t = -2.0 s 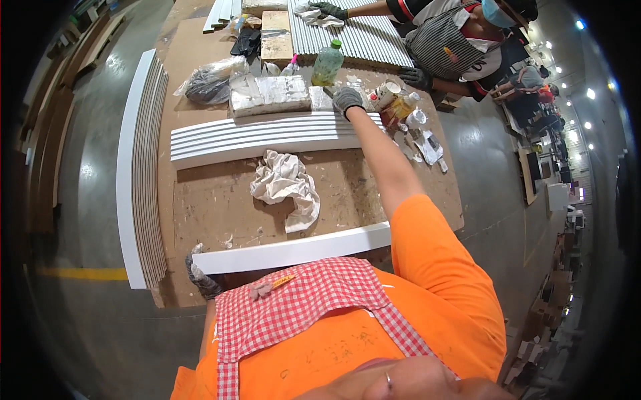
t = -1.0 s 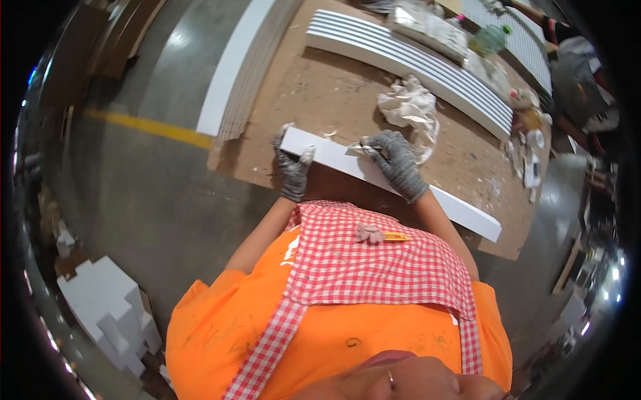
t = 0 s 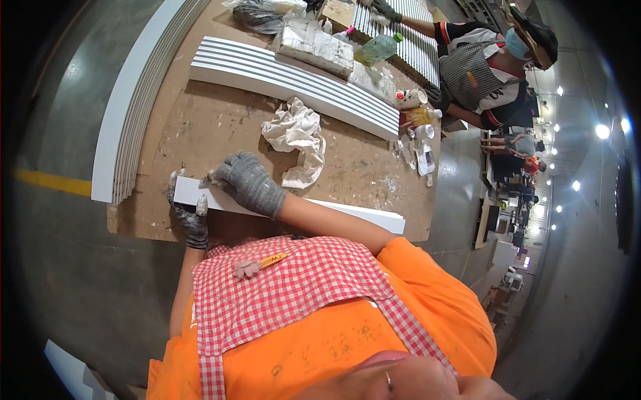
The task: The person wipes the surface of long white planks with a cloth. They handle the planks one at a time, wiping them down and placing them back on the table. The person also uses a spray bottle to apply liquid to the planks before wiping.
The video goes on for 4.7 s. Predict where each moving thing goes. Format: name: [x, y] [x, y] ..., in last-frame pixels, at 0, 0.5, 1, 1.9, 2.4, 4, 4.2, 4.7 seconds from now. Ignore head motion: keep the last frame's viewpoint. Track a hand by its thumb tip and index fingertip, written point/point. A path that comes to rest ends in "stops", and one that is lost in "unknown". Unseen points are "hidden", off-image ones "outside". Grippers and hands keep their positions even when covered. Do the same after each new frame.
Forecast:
long white plank: [290, 207] [292, 207] [276, 206] [268, 209] [274, 198] [303, 202] [317, 207] [309, 208]
small metal scraper blade: [206, 181] [196, 181] [213, 181] [185, 176] [193, 204] [233, 190] [231, 192] hidden
left hand: [202, 196]/[174, 176] [202, 197]/[172, 178] [204, 198]/[190, 187] [207, 194]/[177, 176] [206, 193]/[185, 178] [170, 172]/[173, 167] [192, 164]/[197, 154] [245, 182]/[243, 174]
right hand: [220, 184]/[219, 180] [210, 184]/[210, 179] [225, 186]/[220, 183] [200, 178]/[194, 171] [205, 197]/[201, 193] [242, 196]/[244, 191] [235, 198]/[241, 192] [379, 218]/[381, 218]

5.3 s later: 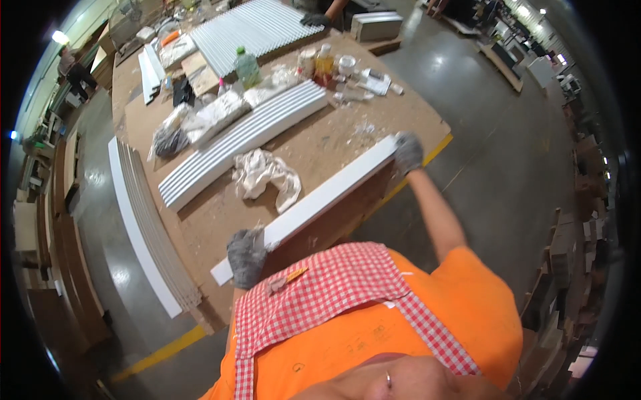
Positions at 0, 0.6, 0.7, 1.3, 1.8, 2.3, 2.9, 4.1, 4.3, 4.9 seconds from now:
long white plank: [316, 203] [313, 204] [307, 209] [312, 205] [312, 200] [319, 202] [312, 208] [323, 194] stops
small metal scraper blade: hidden hidden hidden hidden hidden [424, 131] hidden [245, 254] [234, 248] hidden
left hand: [270, 246]/[258, 230] [278, 246]/[260, 230] [280, 246]/[261, 230] [222, 250]/[203, 256] [214, 260]/[201, 261] [253, 268]/[243, 261] [254, 267]/[224, 250] [253, 271]/[228, 253] [249, 267]/[226, 250] [234, 261]/[216, 255]
right hand: [396, 139]/[396, 146] [393, 130]/[394, 130] [378, 145]/[377, 144] [386, 137]/[391, 135] [401, 125]/[402, 126] [426, 130]/[423, 134] [358, 154]/[360, 153] [253, 254]/[254, 249] [241, 244]/[243, 240] [251, 244]/[250, 240]

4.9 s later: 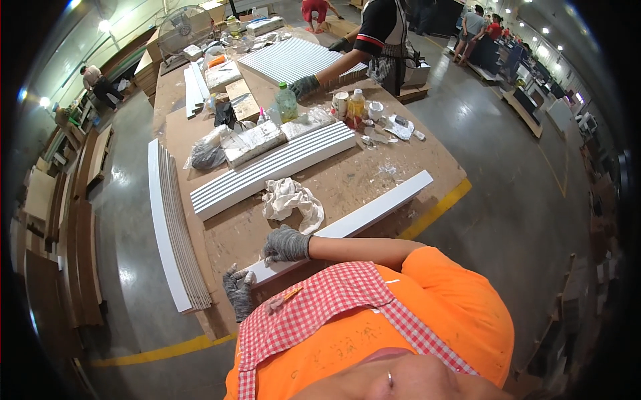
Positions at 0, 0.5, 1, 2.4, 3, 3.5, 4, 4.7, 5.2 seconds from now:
small metal scraper blade: hidden hidden [253, 265] [299, 243] [328, 230] [398, 199] [445, 176] [431, 178] [434, 178]
left hand: [250, 275]/[234, 267] [260, 281]/[233, 267] [261, 281]/[238, 266] [266, 245]/[265, 237] [300, 266]/[289, 247] [297, 268]/[287, 246] [272, 266]/[257, 247] [245, 267]/[239, 270] [260, 281]/[239, 271]
right hand: [270, 262]/[270, 258] [264, 264]/[263, 260] [258, 264]/[257, 261] [306, 249]/[301, 243] [339, 232]/[336, 231] [439, 172]/[440, 175] [444, 176]/[439, 180] [434, 173]/[430, 183] [437, 174]/[435, 181]

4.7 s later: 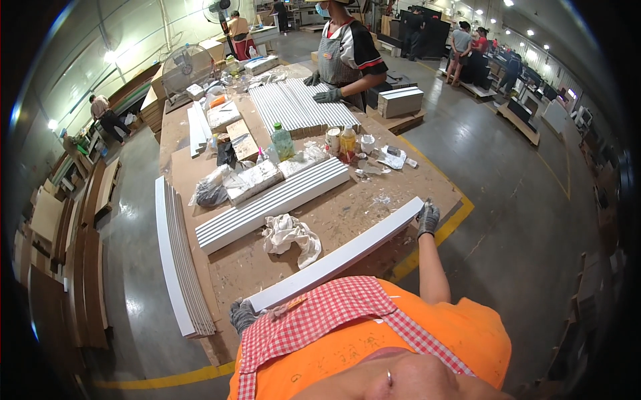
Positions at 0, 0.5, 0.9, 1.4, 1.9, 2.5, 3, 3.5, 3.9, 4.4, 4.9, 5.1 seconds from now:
long white plank: [340, 258] [342, 257] [334, 238] [321, 251] [329, 262] [329, 269] [331, 264] [324, 271] [320, 273] [318, 271] [330, 260] [338, 259]
small metal scraper blade: [426, 204] [428, 203] [427, 193] [421, 208] [421, 203] hidden hidden [411, 211] [410, 208] [408, 198] [287, 272] [287, 279]
left hand: [248, 298]/[243, 301] [263, 311]/[242, 302] [241, 299]/[224, 288] [223, 293]/[209, 287] [228, 301]/[230, 311] [231, 292]/[234, 314] [236, 292]/[237, 311] [231, 307]/[233, 304] [227, 306]/[238, 303] [228, 307]/[237, 302] [270, 273]/[270, 268] [275, 273]/[274, 272]
right hand: [429, 198]/[425, 209] [431, 199]/[430, 206] [432, 186]/[430, 193] [425, 203]/[422, 210] [423, 196]/[421, 209] [411, 201]/[414, 209] [407, 202]/[412, 207] [410, 205]/[412, 210] [410, 200]/[411, 202] [409, 188]/[409, 191] [293, 272]/[292, 268] [296, 282]/[299, 278]

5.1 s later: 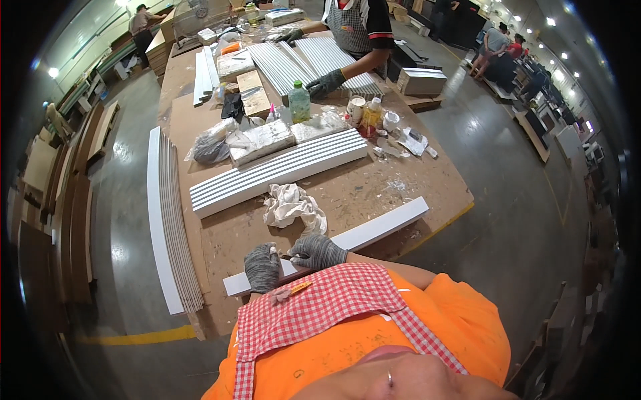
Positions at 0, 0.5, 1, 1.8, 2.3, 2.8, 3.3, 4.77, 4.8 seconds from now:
long white plank: [343, 242] [326, 249] [326, 251] [310, 248] [315, 251] [331, 248] [354, 245] [329, 253] [330, 253]
small metal scraper blade: [286, 257] hidden hidden [273, 133] [261, 136] hidden hidden [268, 136] [268, 136]
left hand: [274, 249]/[272, 247] [275, 250]/[272, 252] [283, 256]/[276, 251] [237, 272]/[236, 258] [233, 276]/[235, 261] [293, 281]/[281, 249] [287, 276]/[277, 256] [293, 278]/[285, 256] [292, 278]/[285, 256]
right hand: [295, 261]/[299, 257] [359, 224]/[354, 223] [419, 194]/[421, 193] [282, 136]/[281, 134] [268, 145]/[265, 139] [378, 248]/[363, 215] [377, 239]/[367, 218] [384, 234]/[375, 219] [385, 235]/[375, 220]

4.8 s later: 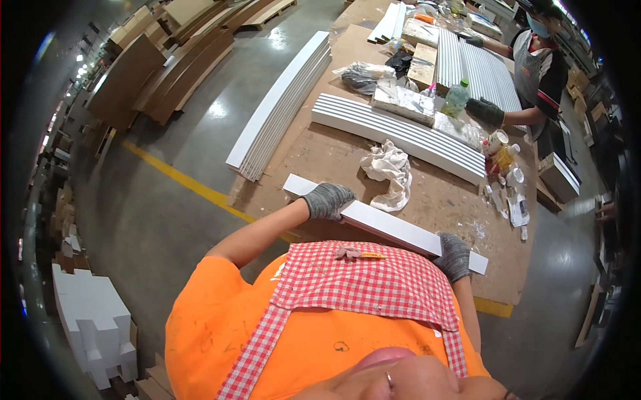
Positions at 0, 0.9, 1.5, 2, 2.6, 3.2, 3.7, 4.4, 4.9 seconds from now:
crumpled white cloth: [389, 171] [389, 171] [380, 158] [361, 153] [372, 152] [366, 146] [381, 156] [467, 207] [425, 207]
left hand: [341, 220]/[352, 199] [348, 213]/[356, 189] [352, 168]/[351, 150] [357, 152]/[366, 150] [371, 160]/[373, 148] [359, 146]/[366, 142] [377, 148]/[385, 153] [337, 130]/[348, 116] [340, 125]/[352, 117]
right hand: [437, 255]/[441, 237] [394, 217]/[417, 202] [389, 161]/[393, 153] [358, 166]/[369, 157] [360, 158]/[381, 151] [360, 148]/[365, 136] [377, 158]/[385, 147] [484, 202]/[491, 198] [444, 197]/[444, 190]

